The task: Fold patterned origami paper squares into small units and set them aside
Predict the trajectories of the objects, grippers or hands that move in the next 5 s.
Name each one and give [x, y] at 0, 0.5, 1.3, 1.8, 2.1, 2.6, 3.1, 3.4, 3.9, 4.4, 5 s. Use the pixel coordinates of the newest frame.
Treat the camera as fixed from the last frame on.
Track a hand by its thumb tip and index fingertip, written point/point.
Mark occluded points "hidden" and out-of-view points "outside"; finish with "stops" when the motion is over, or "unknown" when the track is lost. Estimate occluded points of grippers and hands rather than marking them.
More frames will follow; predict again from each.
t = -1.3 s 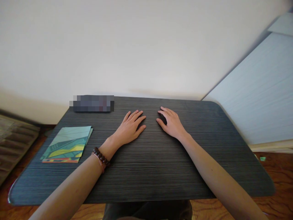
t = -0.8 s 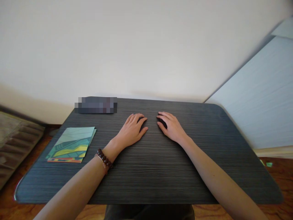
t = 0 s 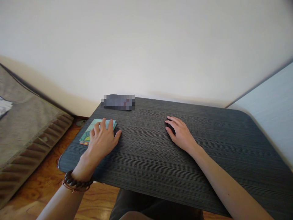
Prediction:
green patterned origami paper: [94, 130] [98, 126] [113, 119] [149, 119] [160, 117] [169, 115] [172, 121] [172, 122] [173, 124] [173, 123] [173, 128]
left hand: [119, 130]/[113, 121] [111, 128]/[106, 133] [112, 119]/[114, 117] [150, 128]/[153, 128] [160, 125]/[163, 124] [165, 120]/[163, 116] [166, 121]/[164, 118] [166, 122]/[164, 120] [166, 122]/[165, 120] [164, 121]/[166, 119] [162, 121]/[165, 120]
right hand: [168, 128]/[165, 122] [166, 129]/[163, 123] [166, 130]/[162, 123] [171, 127]/[169, 121] [177, 124]/[176, 117] [180, 122]/[178, 116] [179, 125]/[178, 127] [180, 125]/[178, 128] [181, 124]/[177, 125] [181, 125]/[177, 121] [183, 127]/[175, 123]

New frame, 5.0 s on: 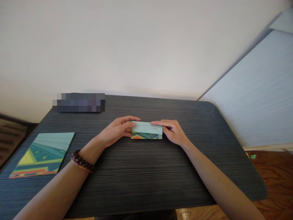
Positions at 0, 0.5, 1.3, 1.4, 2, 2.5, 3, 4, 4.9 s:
green patterned origami paper: [147, 130] [144, 130] [144, 130] [144, 130] [145, 129] [145, 130] [146, 133] [147, 139] [145, 141]
left hand: [136, 123]/[140, 121] [136, 125]/[140, 121] [138, 125]/[139, 122] [138, 125]/[139, 121] [138, 126]/[140, 122] [139, 125]/[140, 124] [141, 126]/[141, 126] [143, 131]/[144, 131] [143, 132]/[144, 133]
right hand: [160, 126]/[151, 123] [162, 127]/[150, 124] [154, 131]/[151, 121] [154, 132]/[151, 121] [153, 131]/[152, 119] [153, 131]/[151, 119] [153, 131]/[149, 125] [151, 132]/[149, 133] [150, 134]/[150, 137]

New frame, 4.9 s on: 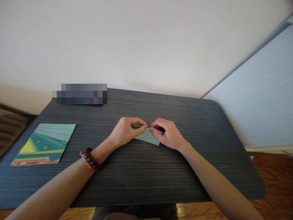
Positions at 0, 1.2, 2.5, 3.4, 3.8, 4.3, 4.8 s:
green patterned origami paper: [148, 136] [153, 131] [145, 131] [147, 136] stops
left hand: [146, 127]/[147, 128] [134, 127]/[142, 124] [141, 124]/[142, 125] [145, 130]/[147, 131] [137, 129]/[141, 129] [144, 129]/[146, 130] [136, 130]/[146, 129]
right hand: [153, 130]/[153, 132] [158, 126]/[158, 129] [155, 128]/[154, 129] [154, 131]/[155, 135] [158, 129]/[160, 133] [155, 131]/[155, 134] [158, 130]/[159, 135]

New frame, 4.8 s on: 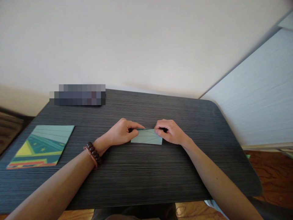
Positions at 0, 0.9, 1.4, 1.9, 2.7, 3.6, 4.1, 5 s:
green patterned origami paper: [147, 136] [146, 136] [145, 130] stops
left hand: [135, 131]/[145, 129] [141, 129]/[142, 129] [142, 129]/[144, 127] [141, 130]/[145, 126] [141, 130]/[146, 125] stops
right hand: [157, 131]/[158, 135] [160, 129]/[161, 133] [152, 126]/[153, 124] [155, 131]/[148, 126] [156, 132]/[149, 123] [155, 133]/[147, 127] [155, 133]/[147, 127] [159, 134]/[151, 131]

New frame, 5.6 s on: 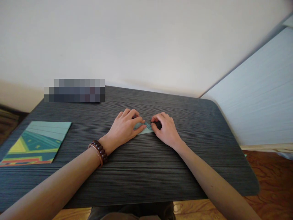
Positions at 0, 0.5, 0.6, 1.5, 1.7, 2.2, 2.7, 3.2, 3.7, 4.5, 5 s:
green patterned origami paper: [146, 128] [146, 129] [146, 128] [139, 137] [138, 138] [140, 138] [138, 140] [137, 140] [138, 137] [148, 136] [144, 117]
left hand: [145, 126]/[144, 123] [145, 126]/[144, 123] [145, 126]/[144, 123] [144, 127]/[143, 128] [144, 128]/[144, 130] [141, 128]/[143, 130] [143, 130]/[142, 133] [142, 129]/[140, 134] [144, 126]/[139, 135] [142, 132]/[149, 131] [138, 122]/[141, 118]
right hand: [154, 124]/[153, 123] [154, 126]/[152, 123] [156, 126]/[152, 123] [151, 128]/[148, 129] [150, 129]/[149, 131] [153, 131]/[153, 134] [151, 132]/[150, 135] [156, 135]/[155, 138] [152, 131]/[152, 135] [156, 122]/[156, 123] [150, 132]/[147, 122]

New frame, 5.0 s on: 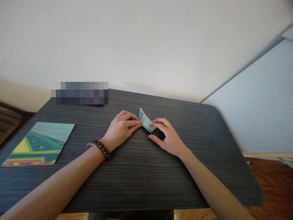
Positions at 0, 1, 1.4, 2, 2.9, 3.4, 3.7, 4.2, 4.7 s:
left hand: [139, 125]/[143, 122] [143, 135]/[148, 128] [143, 135]/[151, 128] [144, 136]/[151, 130] stops
right hand: [152, 136]/[149, 126] [155, 126]/[159, 128] [155, 126]/[160, 127] [155, 126]/[161, 128] [155, 127]/[160, 125] [162, 127]/[161, 123] [158, 128]/[161, 123] [162, 126]/[162, 121] [160, 127]/[161, 122]

